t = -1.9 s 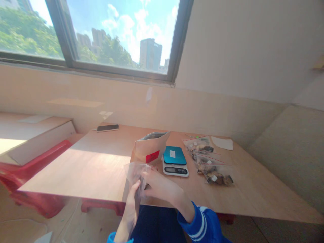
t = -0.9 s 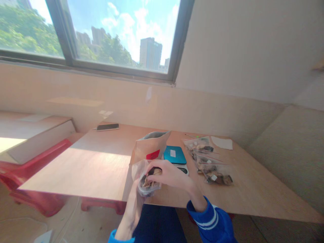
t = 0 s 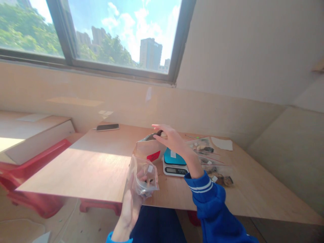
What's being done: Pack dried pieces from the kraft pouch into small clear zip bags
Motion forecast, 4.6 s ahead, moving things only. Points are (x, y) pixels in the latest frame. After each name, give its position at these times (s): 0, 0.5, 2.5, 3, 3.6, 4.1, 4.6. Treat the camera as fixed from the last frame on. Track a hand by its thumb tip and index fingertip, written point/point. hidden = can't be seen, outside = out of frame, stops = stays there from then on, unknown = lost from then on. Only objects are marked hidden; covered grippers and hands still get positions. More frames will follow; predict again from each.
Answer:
clear zip bag: (144, 178) (145, 177) (149, 171) (153, 178) (151, 178) (151, 175) (150, 176)
left hand: (135, 174)/(146, 168) (127, 175)/(141, 168) (148, 181)/(145, 170) (145, 180)/(146, 182) (143, 181)/(145, 180) (143, 181)/(147, 175) (142, 180)/(145, 172)
right hand: (155, 136)/(151, 129) (149, 129)/(152, 131) (149, 189)/(141, 186) (151, 191)/(148, 190) (159, 177)/(152, 180) (160, 172)/(153, 170) (159, 172)/(151, 173)

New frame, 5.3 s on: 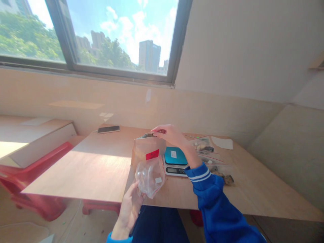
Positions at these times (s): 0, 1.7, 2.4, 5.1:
clear zip bag: (150, 178) (154, 178) (151, 177) (119, 166)
clear zip bag of dried pieces: (224, 177) (224, 177) (224, 177) (209, 196)
left hand: (140, 180)/(144, 172) (148, 184)/(151, 172) (140, 184)/(141, 176) (148, 184)/(152, 182)
right hand: (154, 134)/(151, 135) (150, 187)/(149, 194) (159, 132)/(156, 133) (207, 188)/(204, 189)

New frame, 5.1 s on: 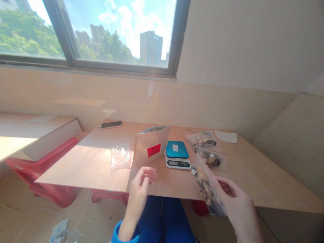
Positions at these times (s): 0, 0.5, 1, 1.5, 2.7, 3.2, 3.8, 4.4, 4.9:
clear zip bag of dried pieces: (208, 187) (173, 191) (175, 189) (188, 189) (167, 181) (170, 193) (167, 189) (160, 180) (157, 176)
dark and tan dried pieces: hidden hidden hidden hidden hidden hidden hidden (171, 180) (170, 171)
left hand: (148, 175)/(153, 174) (170, 179)/(171, 185) (176, 186)/(173, 199) (173, 191)/(169, 208) (158, 175)/(162, 173) (159, 183)/(161, 178) (157, 179)/(158, 176) (153, 176)/(154, 172) (148, 174)/(153, 168)
right hand: (207, 180)/(204, 181) (169, 185)/(173, 192) (178, 187)/(178, 192) (200, 175)/(200, 178) (178, 183)/(176, 175) (167, 201)/(169, 172) (165, 193)/(163, 182) (169, 185)/(168, 176) (168, 176)/(168, 169)

